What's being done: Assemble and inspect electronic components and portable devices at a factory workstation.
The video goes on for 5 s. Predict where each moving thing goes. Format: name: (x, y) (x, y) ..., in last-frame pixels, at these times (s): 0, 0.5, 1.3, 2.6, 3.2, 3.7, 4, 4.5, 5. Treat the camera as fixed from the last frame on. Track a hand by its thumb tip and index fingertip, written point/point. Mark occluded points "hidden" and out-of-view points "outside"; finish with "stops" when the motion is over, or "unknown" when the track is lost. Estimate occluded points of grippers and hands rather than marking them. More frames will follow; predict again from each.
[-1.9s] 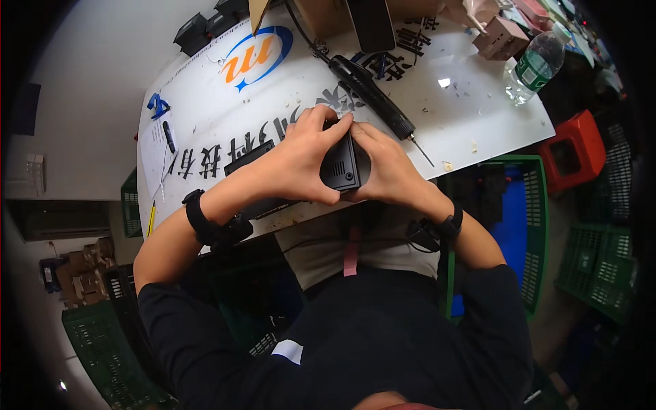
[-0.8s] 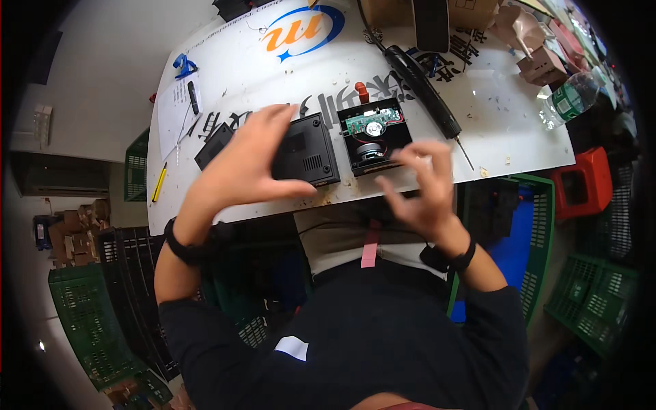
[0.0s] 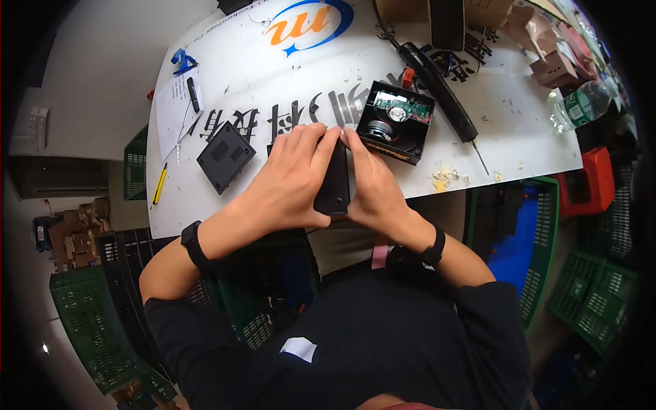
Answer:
black speaker housing with red tonearm: (396, 122) (396, 122) (396, 122) (396, 122) (396, 122) (396, 122) (396, 122) (395, 115) (391, 177)
black speaker housing with button panel: (318, 179) (321, 176) (332, 202) (354, 232) (352, 244) (274, 179) (276, 180) (259, 182) (259, 182)
black vented cover plate: (316, 176) (316, 174) (213, 150) (204, 152) stops
round speaker driver: (380, 130) (380, 130) (380, 130) (380, 130) (380, 130) (380, 130) (380, 130) (382, 127) (383, 216)
round speaker driver: hidden hidden (322, 226) hidden (425, 234) hidden hidden hidden hidden
left hand: (320, 202)/(335, 129) (317, 201)/(337, 128) (240, 172)/(201, 115) (369, 289)/(317, 186) (357, 299)/(330, 196) (222, 187)/(255, 160) (232, 189)/(247, 171) (239, 184)/(231, 169) (328, 171)/(359, 127)
right hand: (331, 196)/(347, 130) (331, 194)/(342, 131) (346, 229)/(366, 141) (375, 278)/(381, 271) (391, 277)/(384, 266) unknown

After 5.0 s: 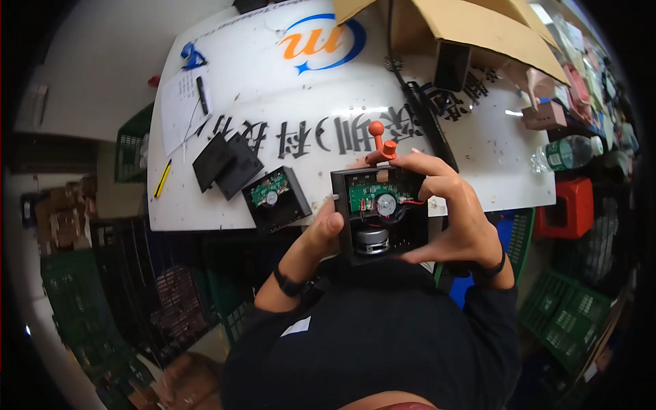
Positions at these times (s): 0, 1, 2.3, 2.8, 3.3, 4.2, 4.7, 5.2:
black speaker housing with red tonearm: (381, 213) (343, 195) (340, 208) (318, 218) (218, 224) (241, 285) (275, 206) (341, 187)
black vented cover plate: (212, 162) (212, 162) (212, 162) (212, 162) (212, 162) (215, 161) (222, 174) (348, 170)
round speaker driver: (372, 241) (368, 228) hidden hidden hidden hidden hidden hidden
left hand: (336, 208)/(359, 162) (345, 245)/(322, 153) (363, 252)/(318, 158) (337, 248)/(290, 162) (177, 249)/(204, 192) (199, 292)/(237, 232) (216, 207)/(257, 169) (284, 165)/(334, 133)
right hand: (402, 243)/(422, 192) (365, 243)/(393, 208) (380, 238)/(372, 223) (404, 230)/(388, 219) unknown

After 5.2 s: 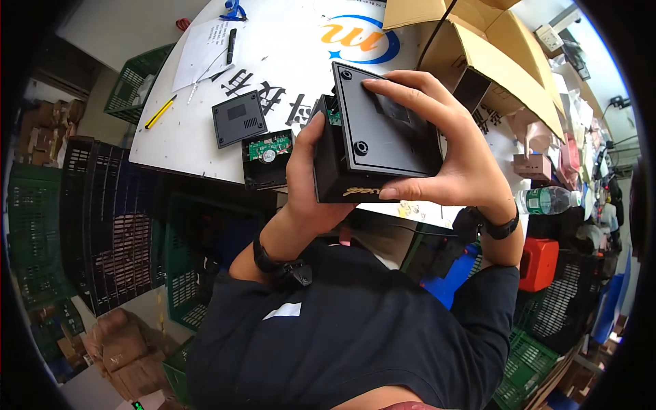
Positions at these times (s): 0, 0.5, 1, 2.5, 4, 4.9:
black speaker housing with red tonearm: (354, 154) (357, 160) (424, 178) (380, 146) (394, 109) (394, 109)
black speaker housing with button panel: (269, 160) (269, 160) (269, 160) (269, 160) (274, 160) (370, 163)
black vented cover plate: (239, 118) (239, 118) (239, 118) (243, 116) (385, 134) (390, 157)
black vented cover plate: (387, 123) (388, 139) (450, 194) (380, 144) (395, 108) (395, 108)
left hand: (312, 115)/(364, 105) (315, 117)/(363, 104) (397, 198)/(416, 123) (253, 120)/(243, 94) (277, 192)/(249, 127) (372, 214)/(355, 116)
right hand: (385, 200)/(373, 87) (386, 214)/(372, 105) (466, 183)/(436, 125) (407, 131)/(392, 138) (409, 154)/(363, 117) (389, 212)/(391, 122)

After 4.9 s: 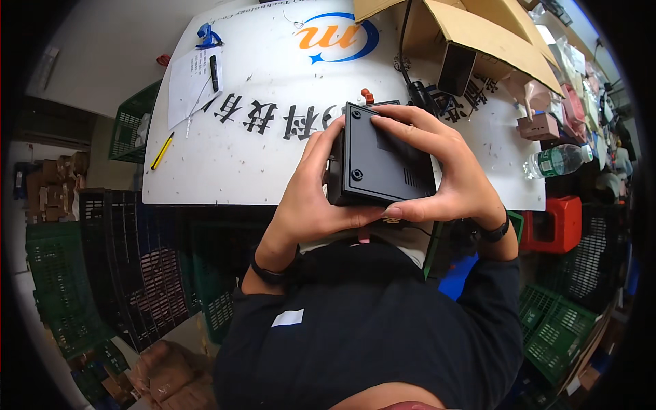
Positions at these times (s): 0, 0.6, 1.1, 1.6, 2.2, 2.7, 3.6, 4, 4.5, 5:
black speaker housing with red tonearm: (383, 107) (383, 107) (383, 107) (383, 107) (383, 107) (383, 107) (374, 134) (359, 138) (367, 134) (490, 284)
black speaker housing with button panel: (369, 164) (358, 173) (362, 139) (364, 158) (375, 148) (352, 144) (288, 161) (310, 154) (291, 152) (488, 255)
black vented cover plate: (387, 154) (378, 168) (366, 175) (363, 188) (379, 174) (349, 169) (290, 161) (310, 153) (289, 153) (490, 256)
black vented cover plate: (383, 106) (383, 106) (383, 106) (383, 106) (383, 106) (383, 106) (374, 134) (359, 138) (368, 134) (490, 284)
left hand: (380, 214)/(345, 120) (379, 221)/(367, 143) (272, 179)/(318, 112) (293, 162)/(328, 131) (328, 140)/(345, 123) (250, 121)/(321, 113) (257, 133)/(264, 138) (282, 143)/(278, 141) (257, 137)/(253, 129) (302, 158)/(308, 163)
right hand: (396, 211)/(379, 119) (380, 192)/(391, 114) (353, 182)/(388, 117) (376, 193)/(388, 125) (422, 129)/(393, 119) (386, 161)/(388, 120) (367, 172)/(355, 103) (353, 172)/(324, 116) (317, 180)/(304, 130) (461, 273)/(496, 263)

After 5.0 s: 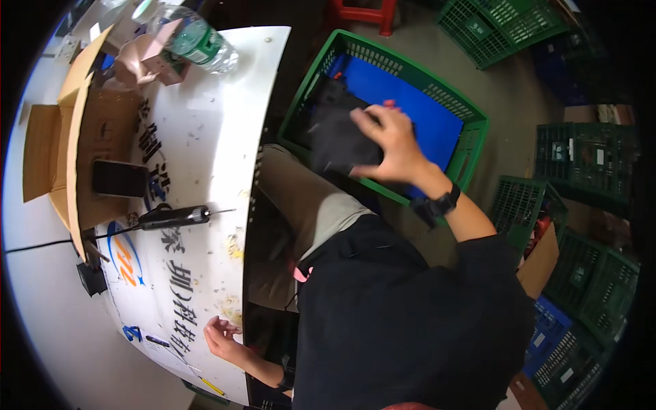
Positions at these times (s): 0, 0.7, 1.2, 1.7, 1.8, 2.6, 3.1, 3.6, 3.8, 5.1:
black speaker housing with red tonearm: (381, 138) (411, 140) stops
black speaker housing with button panel: (336, 138) (382, 122) stops
black vented cover plate: (336, 138) (382, 122) stops
black vented cover plate: (381, 138) (411, 140) stops
black speaker box with red tonearm: hidden (369, 160) (369, 160) (369, 160) (369, 160) (380, 166) (382, 164) (383, 161) (382, 164) (385, 167)
left hand: (205, 328)/(213, 317) (229, 331)/(239, 324) (257, 345)/(264, 339) (282, 327)/(287, 324) (283, 325)/(287, 322) (283, 310)/(287, 309) (287, 303)/(290, 304) (288, 302)/(291, 302) (288, 301)/(290, 302) (292, 296)/(292, 294)
right hand: (359, 172)/(356, 118) (387, 147)/(393, 114) (380, 144)/(390, 113) (369, 151)/(376, 140) (371, 148)/(378, 140) (375, 168)/(379, 161) (377, 154)/(376, 155) (373, 144)/(384, 147) (364, 150)/(380, 152) (369, 155)/(372, 154)

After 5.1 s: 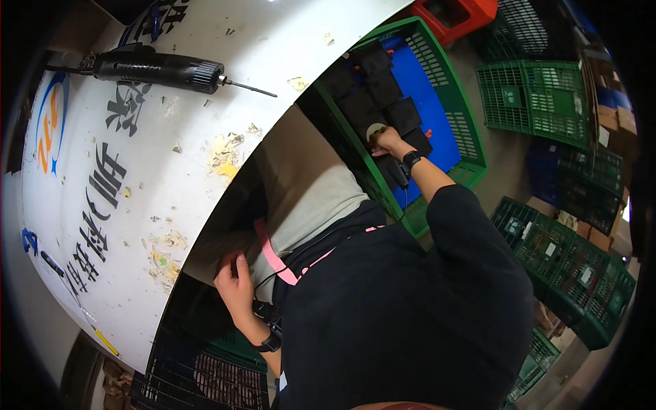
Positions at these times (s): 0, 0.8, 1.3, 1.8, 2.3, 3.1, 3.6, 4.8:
black speaker box with red tonearm: hidden hidden hidden hidden hidden (284, 292) (284, 283) (233, 238)
left hand: (238, 256)/(236, 253) (242, 252)/(241, 246) (237, 257)/(236, 252) (235, 253)/(234, 249) (237, 246)/(235, 241) (287, 283)/(288, 295) (286, 279)/(293, 290) (318, 279)/(314, 285)
right hand: (370, 137)/(371, 137) (367, 140)/(371, 141) (396, 114)/(416, 103) (406, 124)/(427, 123) (406, 135)/(422, 137) outside outside/(313, 12) (260, 245)/(205, 231)

